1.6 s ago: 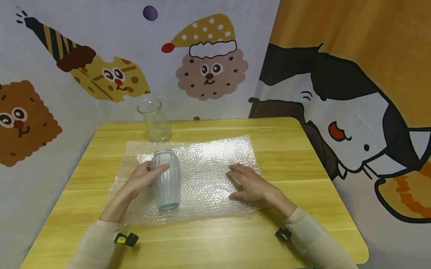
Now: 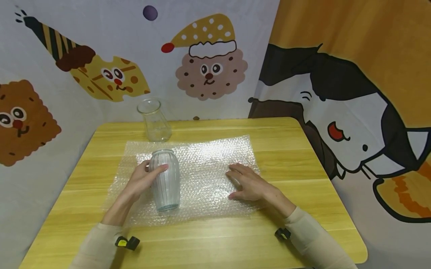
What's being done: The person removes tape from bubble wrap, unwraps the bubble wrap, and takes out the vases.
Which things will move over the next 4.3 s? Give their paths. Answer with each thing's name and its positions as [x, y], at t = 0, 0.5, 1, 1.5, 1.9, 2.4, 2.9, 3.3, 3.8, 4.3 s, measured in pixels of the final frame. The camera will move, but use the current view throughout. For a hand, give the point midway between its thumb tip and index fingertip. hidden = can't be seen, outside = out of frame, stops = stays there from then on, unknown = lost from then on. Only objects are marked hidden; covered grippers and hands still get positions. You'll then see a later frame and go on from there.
ribbed glass vase: [165, 180] [164, 180] [164, 176] [168, 158] [173, 140] [181, 124] [188, 116] [191, 116] stops
left hand: [159, 163] [157, 164] [159, 156] [162, 138] [166, 123] [175, 111] [185, 106] [190, 107] [191, 109] [193, 110]

